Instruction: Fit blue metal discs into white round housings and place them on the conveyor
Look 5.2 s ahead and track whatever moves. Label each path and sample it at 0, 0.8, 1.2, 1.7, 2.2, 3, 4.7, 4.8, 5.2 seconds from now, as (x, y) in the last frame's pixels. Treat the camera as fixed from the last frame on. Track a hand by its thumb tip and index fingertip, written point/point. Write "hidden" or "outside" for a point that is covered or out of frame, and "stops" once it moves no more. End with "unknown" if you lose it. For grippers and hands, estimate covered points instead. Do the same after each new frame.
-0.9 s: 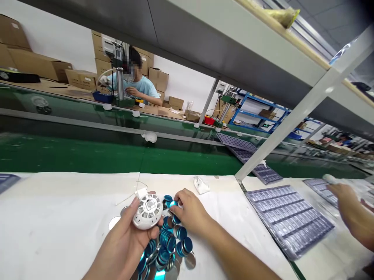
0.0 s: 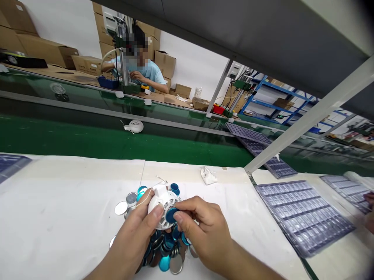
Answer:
white round housing: (163, 208) (169, 226) (157, 208) (158, 212) (164, 216) (155, 212) (174, 221) (174, 221) (171, 218)
blue metal disc: (172, 215) (167, 243) (154, 208) (160, 225) (166, 227) (165, 228) (179, 231) (179, 229) hidden
white wiping cloth: (208, 176) (208, 176) (204, 173) (195, 178) (186, 201) (185, 209) (185, 211) (184, 214) (178, 210)
left hand: (160, 202)/(158, 188) (166, 224)/(168, 204) (155, 197)/(165, 191) (165, 220)/(160, 191) (178, 221)/(165, 194) (169, 216)/(157, 194) (170, 207)/(171, 199) stops
right hand: (177, 215)/(172, 215) (169, 243)/(160, 216) (201, 180)/(194, 180) (198, 193)/(195, 193) (187, 232)/(176, 214) (196, 228)/(184, 218) (183, 211)/(184, 217) (182, 213)/(182, 219) (181, 217)/(181, 222)

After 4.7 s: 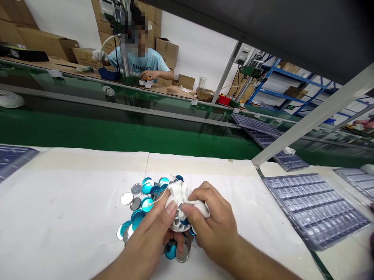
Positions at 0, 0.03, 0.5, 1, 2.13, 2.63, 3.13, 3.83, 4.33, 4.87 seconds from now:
white round housing: (179, 212) (179, 212) (176, 208) hidden (49, 92) stops
white round housing: hidden hidden hidden hidden (327, 185) (327, 185) (338, 179) (159, 193) (170, 197) (171, 199)
blue metal disc: (184, 220) (183, 218) hidden hidden hidden (148, 105) hidden hidden hidden hidden
blue metal disc: hidden hidden hidden hidden hidden hidden hidden (187, 200) (189, 206) (181, 207)
white wiping cloth: (190, 201) (189, 205) (183, 200) (196, 184) (183, 180) (201, 165) stops
right hand: (188, 202)/(189, 208) (187, 204)/(187, 210) (186, 207)/(186, 213) (201, 185)/(196, 186) (194, 178)/(187, 173) (257, 163)/(255, 156) (320, 175)/(331, 176) (189, 192)/(185, 186) (191, 202)/(194, 202) (184, 207)/(183, 205)

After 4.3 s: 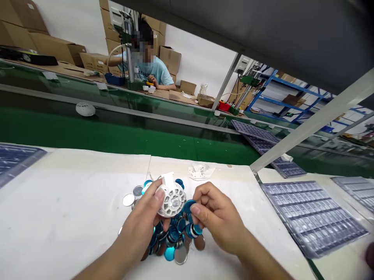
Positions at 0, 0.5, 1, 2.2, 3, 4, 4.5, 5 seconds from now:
white round housing: (172, 199) (173, 201) (178, 213) (145, 166) (142, 114) stops
white round housing: hidden hidden hidden hidden (320, 181) (166, 198) (172, 203) (178, 215)
blue metal disc: (190, 207) (182, 207) (178, 225) hidden (150, 111) hidden hidden hidden
blue metal disc: hidden hidden hidden hidden hidden (191, 200) (180, 210) (177, 225)
left hand: (164, 190)/(166, 180) (170, 195)/(165, 185) (177, 218)/(176, 191) (132, 167)/(147, 166) (158, 181)/(164, 180) (161, 183)/(168, 195) (174, 191)/(174, 189) (179, 210)/(181, 198)
right hand: (191, 204)/(193, 205) (185, 209)/(184, 208) (177, 226)/(174, 193) (203, 174)/(200, 185) (297, 175)/(320, 172) (193, 199)/(191, 194) (182, 212)/(180, 208) (175, 224)/(174, 195)

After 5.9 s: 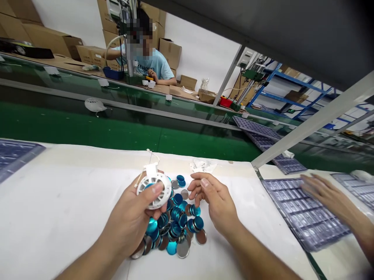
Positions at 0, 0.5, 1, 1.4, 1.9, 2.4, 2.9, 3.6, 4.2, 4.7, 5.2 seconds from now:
white round housing: (154, 189) (175, 110) stops
white round housing: hidden hidden (331, 183) (174, 190) (162, 187) (170, 193) (172, 195) (180, 218) (180, 209) (142, 176) (107, 145)
white round housing: hidden hidden hidden hidden hidden hidden hidden hidden (308, 189) (308, 189) (314, 182)
blue metal disc: (151, 189) (154, 144) (154, 144) hidden hidden hidden hidden hidden hidden hidden hidden
blue metal disc: hidden hidden hidden hidden hidden (182, 205) (180, 201) (180, 232) (181, 213) hidden hidden
right hand: (202, 176)/(191, 177) (281, 173)/(289, 167) (304, 176)/(321, 176) (175, 197)/(181, 168) (185, 190)/(181, 194) (185, 208)/(180, 203) (183, 203)/(179, 196) (184, 238)/(174, 201) (179, 223)/(169, 192) (220, 193)/(221, 169) (299, 177)/(316, 174)

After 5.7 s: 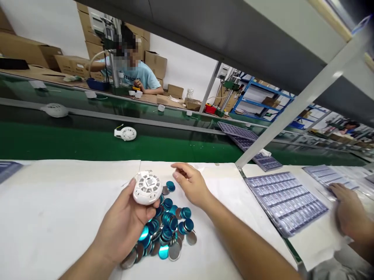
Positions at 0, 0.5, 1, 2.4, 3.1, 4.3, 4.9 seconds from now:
white round housing: (147, 188) (147, 191) (159, 199) (152, 215) (160, 211) (126, 175) (82, 127)
blue metal disc: hidden (178, 193) (165, 205) (160, 232) (167, 220) (123, 167) (140, 136)
left hand: (143, 182)/(152, 181) (144, 180)/(155, 183) (154, 197)/(151, 182) (161, 218)/(170, 193) (165, 207)/(170, 190) (115, 171)/(129, 169) unknown
right hand: (169, 180)/(166, 169) (177, 192)/(177, 192) (168, 205)/(164, 203) (164, 227)/(157, 202) (161, 220)/(161, 199) (201, 172)/(196, 167) (214, 167)/(205, 165)

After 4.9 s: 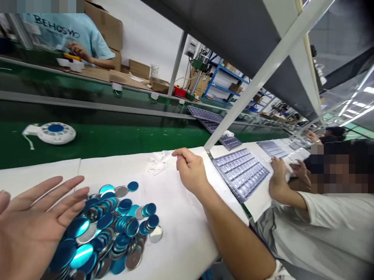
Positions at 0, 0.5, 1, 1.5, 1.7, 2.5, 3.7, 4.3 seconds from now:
white round housing: hidden hidden hidden hidden hidden hidden (246, 158) (107, 193)
pile of blue metal discs: (108, 232) (108, 232) (111, 248) (96, 234) (92, 231) (98, 228) (107, 241) (107, 241)
right hand: (179, 157)/(170, 157) (138, 199)/(130, 190) outside/(118, 204) (109, 276)/(102, 199) (115, 246)/(109, 199) (110, 269)/(105, 192) (241, 154)/(247, 151) (93, 222)/(129, 153)

